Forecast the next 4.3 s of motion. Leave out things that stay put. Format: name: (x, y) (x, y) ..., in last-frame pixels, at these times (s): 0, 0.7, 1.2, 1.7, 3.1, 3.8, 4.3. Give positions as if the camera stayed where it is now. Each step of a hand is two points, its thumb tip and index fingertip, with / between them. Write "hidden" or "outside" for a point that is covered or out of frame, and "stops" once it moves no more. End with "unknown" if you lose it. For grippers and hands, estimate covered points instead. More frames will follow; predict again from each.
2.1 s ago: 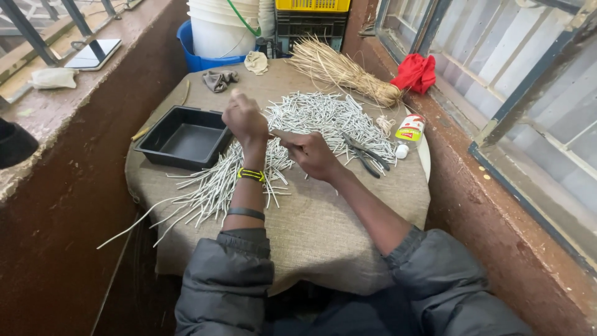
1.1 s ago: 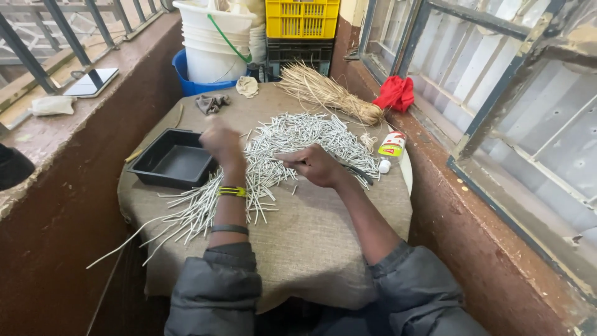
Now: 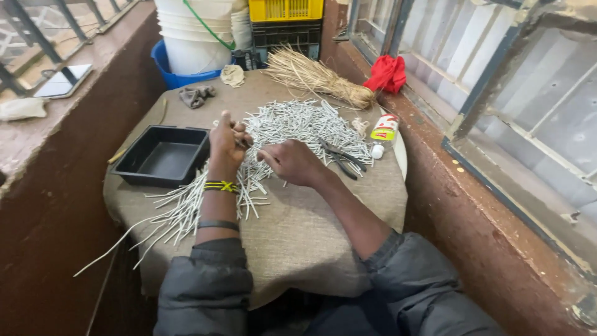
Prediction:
long white wire: (257, 151) (261, 144) (259, 143) (253, 156) (239, 134) (251, 148) (257, 146)
left hand: (226, 110)/(233, 122) (238, 110)/(242, 138) (235, 111)/(245, 136) (205, 117)/(213, 125) (198, 95)/(212, 114) (210, 95)/(203, 96) (209, 111)/(227, 141)
right hand: (257, 155)/(272, 164) (267, 143)/(259, 143) (265, 148)/(256, 144) (268, 160)/(258, 165) (249, 140)/(247, 146) (255, 150)/(253, 152) (263, 148)/(258, 142)

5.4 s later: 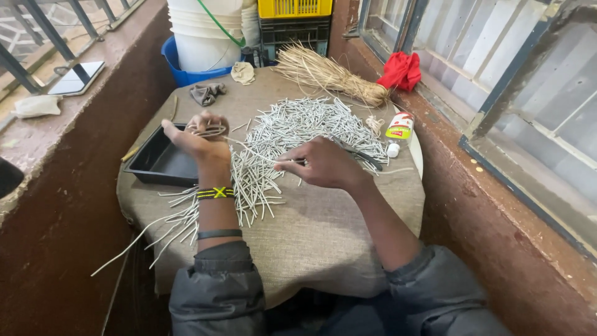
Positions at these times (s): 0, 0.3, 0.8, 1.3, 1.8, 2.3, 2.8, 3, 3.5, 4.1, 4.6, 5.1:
long white wire: (263, 158) (251, 149) (249, 148) (267, 134) (241, 146) (262, 145) (259, 145) (259, 111) (262, 125) (262, 111) (239, 121) (268, 119)
left hand: (163, 120)/(198, 132) (182, 104)/(211, 119) (205, 109)/(206, 130) (229, 95)/(237, 113) (173, 106)/(194, 129) (229, 106)/(242, 126) (214, 96)/(231, 118) (220, 93)/(237, 98) (219, 106)/(234, 111) (216, 103)/(247, 106) (185, 102)/(230, 112) (255, 103)/(263, 138)
right hand: (277, 164)/(275, 166) (259, 159)/(255, 161) (276, 160)/(258, 158) (275, 144)/(264, 149) (272, 165)/(261, 162) (290, 161)/(274, 161) (281, 170)/(271, 176) (312, 151)/(307, 158) (271, 128)/(267, 122) (279, 117)/(276, 118) (246, 125)/(243, 129) (271, 133)/(270, 134)

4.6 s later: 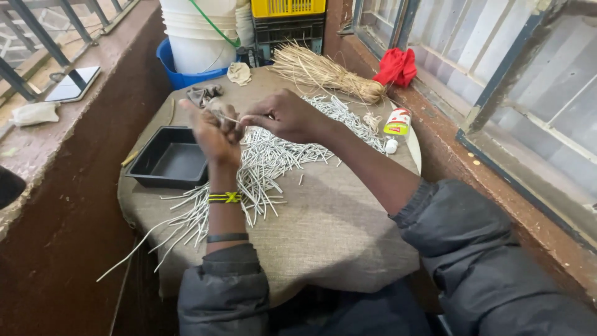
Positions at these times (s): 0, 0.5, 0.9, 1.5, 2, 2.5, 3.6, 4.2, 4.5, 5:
long white wire: (238, 120) (266, 118) (286, 109) (259, 97) (265, 85) (284, 94) (262, 89) (278, 83) (265, 89) (260, 79)
left hand: (183, 103)/(227, 111) (253, 102)/(261, 137) (219, 105)/(244, 131) (213, 103)/(241, 120) (267, 104)/(277, 121) (293, 110)/(287, 122) (263, 97)/(262, 119) (284, 92)/(286, 115) (267, 94)/(269, 115) (270, 90)/(278, 110)
right hand: (245, 124)/(242, 128) (270, 132)/(268, 133) (260, 133)/(258, 140) (257, 97)/(251, 98) (277, 110)/(274, 80) (285, 136)/(280, 123) (286, 153)/(289, 158) (287, 147)/(294, 147) (292, 135)/(294, 144) (299, 142)/(297, 155)

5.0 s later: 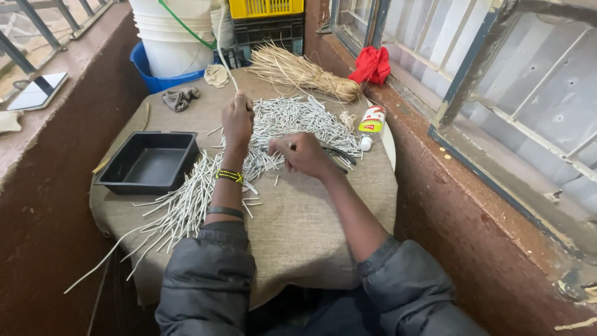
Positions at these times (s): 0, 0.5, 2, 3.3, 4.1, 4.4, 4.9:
long white wire: (234, 82) (267, 92) (226, 94) (236, 66) (308, 90) (291, 89) (205, 71)
left hand: (245, 93)/(254, 113) (277, 97)/(268, 120) (230, 87)/(239, 111) (245, 69)/(257, 97) (302, 97)/(296, 122) (292, 97)/(282, 125) (208, 77)/(228, 106)
right hand: (273, 144)/(272, 157) (270, 165)/(264, 162) (267, 144)/(262, 151) (311, 127)/(297, 127) (273, 177)/(277, 178) (272, 170)/(279, 173) (263, 159)/(261, 163)

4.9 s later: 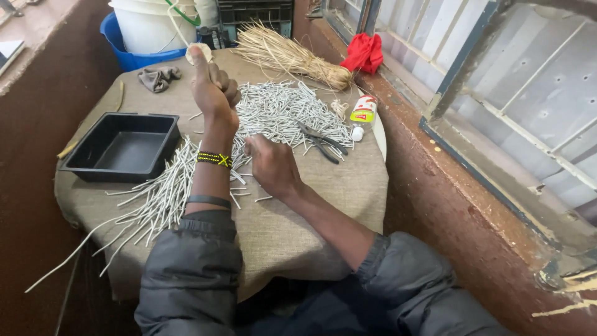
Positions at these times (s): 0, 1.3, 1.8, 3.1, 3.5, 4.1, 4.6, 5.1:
long white wire: (188, 44) (249, 70) (213, 54) (259, 53) (264, 56) (212, 39) (254, 55) (252, 61)
left hand: (191, 51)/(213, 85) (252, 73)/(258, 95) (214, 60)/(221, 91) (261, 60)/(259, 92) (263, 64)/(257, 98) (214, 47)/(219, 81) (251, 67)/(268, 90) (274, 78)/(265, 103)
right hand: (250, 144)/(249, 148) (256, 133)/(264, 140) (274, 129)/(271, 139) (257, 171)/(268, 175) (246, 159)/(254, 164) (254, 150)/(263, 169) (273, 144)/(280, 158) (276, 159)/(276, 157)

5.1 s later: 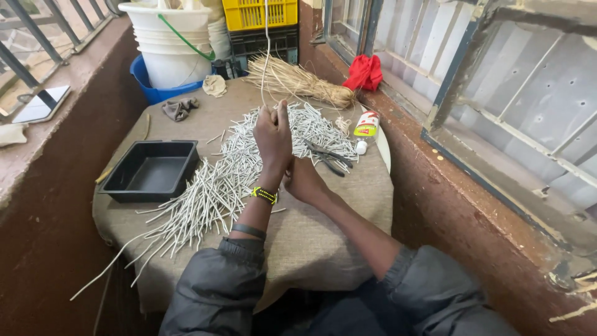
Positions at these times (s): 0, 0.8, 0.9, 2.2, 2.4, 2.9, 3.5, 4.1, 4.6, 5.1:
long white wire: (262, 90) (267, 93) (263, 90) (262, 89) (260, 93) (261, 90) (257, 86) (267, 91) (271, 94) (278, 136)
left hand: (283, 103)/(275, 125) (285, 102)/(285, 121) (282, 101)/(282, 119) (268, 98)/(289, 124) (268, 98)/(286, 122) (268, 94)/(280, 119) (262, 93)/(271, 114) (261, 94)/(273, 110) (276, 94)/(288, 109) (252, 99)/(279, 106)
right hand: (288, 175)/(288, 174) (286, 166)/(286, 169) (288, 165)/(287, 167) (292, 165)/(292, 170) (293, 166)/(293, 170) (297, 158)/(300, 167) (291, 154)/(297, 157) (292, 171)/(294, 175) (304, 186)/(297, 180) (323, 215)/(313, 206)

